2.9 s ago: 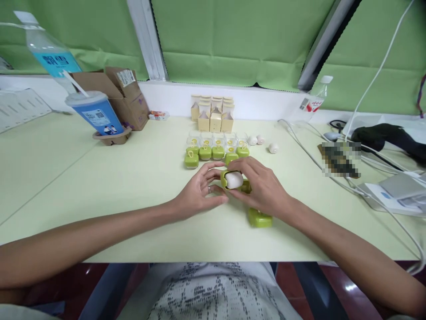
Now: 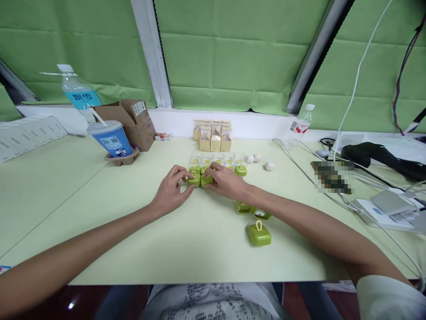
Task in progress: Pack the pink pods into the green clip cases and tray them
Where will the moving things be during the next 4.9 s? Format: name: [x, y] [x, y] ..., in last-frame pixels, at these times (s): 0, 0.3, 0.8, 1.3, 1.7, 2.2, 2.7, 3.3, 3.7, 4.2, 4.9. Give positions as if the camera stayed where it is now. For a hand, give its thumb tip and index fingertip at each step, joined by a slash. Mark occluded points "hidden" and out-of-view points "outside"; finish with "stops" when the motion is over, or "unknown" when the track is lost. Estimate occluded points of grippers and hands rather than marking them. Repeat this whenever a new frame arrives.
right hand: [208, 185]/[205, 178] [208, 185]/[205, 178] [221, 172]/[223, 170] [237, 168]/[234, 172] [234, 163]/[230, 164] [237, 164]/[231, 167] [237, 164]/[231, 166] [233, 164]/[228, 163] [211, 172]/[212, 170] [210, 190]/[198, 183] [207, 185]/[203, 178]

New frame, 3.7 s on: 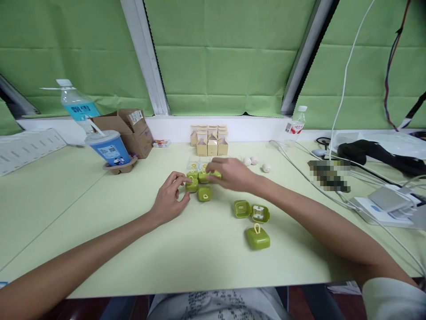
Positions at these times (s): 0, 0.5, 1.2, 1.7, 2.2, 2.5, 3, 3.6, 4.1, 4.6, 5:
green clip case: [204, 194] [203, 190] [203, 185] stops
green clip case: [242, 209] [242, 209] [242, 209] [242, 209] [242, 209] [242, 209] [242, 209] [241, 212] [213, 208] [217, 211] [218, 212]
pale pink pod: [266, 168] [266, 168] [266, 168] [266, 168] [266, 168] [266, 168] [266, 168] [268, 163] [224, 207] stops
left hand: [187, 191]/[191, 184] [192, 190]/[194, 182] [191, 187]/[195, 185] [192, 188]/[195, 183] [193, 189]/[194, 183] [188, 184]/[188, 187] [186, 188]/[184, 195] [238, 214]/[247, 206] [216, 213]/[220, 197] [220, 219]/[223, 198] [223, 223]/[224, 201]
right hand: [208, 177]/[209, 175] [208, 195]/[196, 188] [205, 190]/[201, 183] [206, 188]/[199, 180] [208, 187]/[199, 181] [206, 187]/[200, 181] [211, 162]/[210, 163] [266, 165]/[264, 159] [228, 214]/[222, 201] [230, 213]/[216, 201] [226, 216]/[222, 206]

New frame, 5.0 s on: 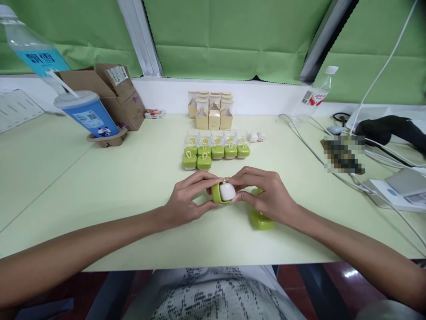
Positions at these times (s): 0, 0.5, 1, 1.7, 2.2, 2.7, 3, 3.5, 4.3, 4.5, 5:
green clip case: [219, 193] [230, 187] [234, 190] [239, 156] [218, 160] stops
green clip case: [262, 220] [262, 220] [262, 220] [262, 220] [262, 220] [262, 220] [262, 220] [262, 220] [262, 220] [256, 205] [213, 181]
pale pink pod: [228, 191] [232, 194] [233, 195] [232, 160] hidden hidden hidden hidden hidden hidden hidden
pale pink pod: [252, 138] [252, 138] [252, 138] [252, 138] [252, 138] [252, 138] [252, 138] [252, 138] [254, 139] [257, 128] [234, 168]
left hand: [224, 203]/[228, 181] [223, 203]/[223, 198] [227, 201]/[224, 197] [191, 161]/[191, 160] [198, 165]/[198, 164] [205, 168]/[200, 166] [205, 168]/[199, 168] [205, 168]/[200, 168] [258, 233]/[280, 245] [259, 226]/[256, 230] [217, 194]/[221, 168]
right hand: [228, 198]/[224, 186] [224, 213]/[218, 191] [225, 208]/[221, 193] [238, 167]/[234, 145] [223, 166]/[216, 156] [225, 165]/[213, 157] [223, 161]/[217, 156] [222, 154]/[220, 159] [254, 141]/[246, 133] [256, 129]/[253, 119] [232, 178]/[229, 161]

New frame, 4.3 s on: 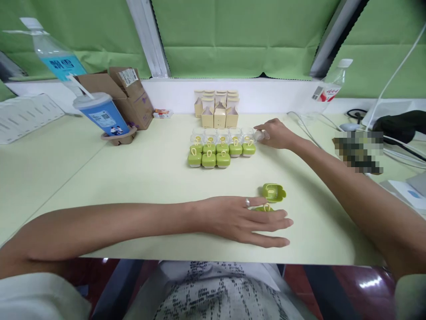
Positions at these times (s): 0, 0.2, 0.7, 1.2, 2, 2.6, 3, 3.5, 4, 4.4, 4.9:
green clip case: [264, 211] [259, 201] [214, 176] [213, 180] [221, 179] [229, 181] [225, 185] [226, 184] [228, 183] [246, 166] [257, 156]
pale pink pod: [259, 136] [262, 125] [235, 163] [224, 179] [224, 185] [228, 187] [226, 192] [228, 190] [227, 186] [238, 165] [249, 155]
left hand: [261, 229]/[284, 242] [262, 222]/[260, 227] [220, 189]/[223, 164] [223, 194]/[220, 170] [220, 191]/[219, 191] [222, 192]/[228, 172] [219, 193]/[228, 177] [220, 194]/[225, 175] [220, 189]/[225, 170] [214, 196]/[229, 197] [216, 202]/[224, 209]
right hand: [259, 138]/[251, 130] [261, 126]/[258, 116] [235, 173]/[232, 156] [229, 184]/[221, 169] [228, 192]/[213, 184] [223, 196]/[222, 186] [225, 198]/[221, 195] [225, 196]/[225, 192] [228, 190]/[219, 176] [241, 177]/[236, 161] [253, 165]/[249, 148]

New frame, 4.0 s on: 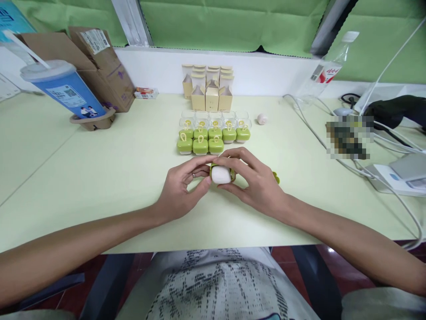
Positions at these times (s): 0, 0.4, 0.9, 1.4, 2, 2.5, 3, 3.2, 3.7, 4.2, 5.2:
green clip case: [223, 172] [241, 154] [253, 142] [235, 142] [230, 144] stops
green clip case: [276, 178] [276, 178] [276, 178] [276, 178] [276, 178] [276, 178] [254, 173] [224, 172] [212, 165] [214, 171] [219, 169]
pale pink pod: [221, 175] [232, 153] [244, 142] hidden hidden hidden hidden hidden hidden hidden hidden
pale pink pod: [262, 118] [262, 118] [262, 118] [262, 118] [262, 118] [262, 118] [279, 105] [253, 138] [234, 163] [231, 169] [229, 171]
left hand: [214, 179]/[219, 158] [207, 186]/[223, 187] [209, 192]/[218, 199] [209, 192]/[220, 198] [209, 193]/[219, 199] [217, 192]/[228, 195] [258, 183]/[262, 166] [231, 180]/[233, 154] [230, 180]/[229, 149] [230, 179]/[228, 157] [231, 182]/[225, 157]
right hand: [222, 179]/[212, 164] [236, 165]/[231, 148] [249, 153]/[244, 134] [243, 149]/[231, 140] [235, 148]/[222, 140] [270, 121]/[263, 111] [274, 110]/[280, 93] [251, 146]/[258, 130] [236, 177]/[236, 156] [232, 177]/[232, 158] [228, 187]/[219, 160]

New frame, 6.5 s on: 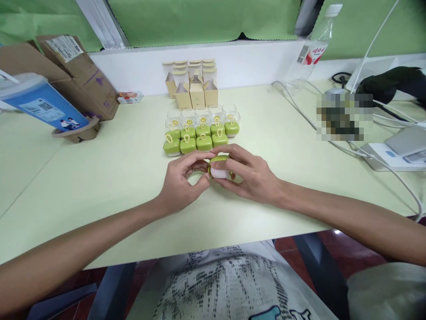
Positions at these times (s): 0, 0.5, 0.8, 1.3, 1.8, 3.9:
green clip case: [221, 165] [220, 163] [228, 150] [249, 123] [235, 138] [230, 137]
pale pink pod: [219, 172] [219, 168] [222, 151] [241, 125] hidden hidden
left hand: [210, 174]/[217, 159] [211, 172]/[217, 154] [205, 176]/[221, 166] [209, 183]/[221, 183] [212, 183]/[221, 187] [214, 185]/[220, 188]
right hand: [218, 177]/[212, 172] [216, 182]/[207, 165] [222, 163]/[222, 139] [242, 136]/[241, 109] [236, 144]/[234, 136] unknown

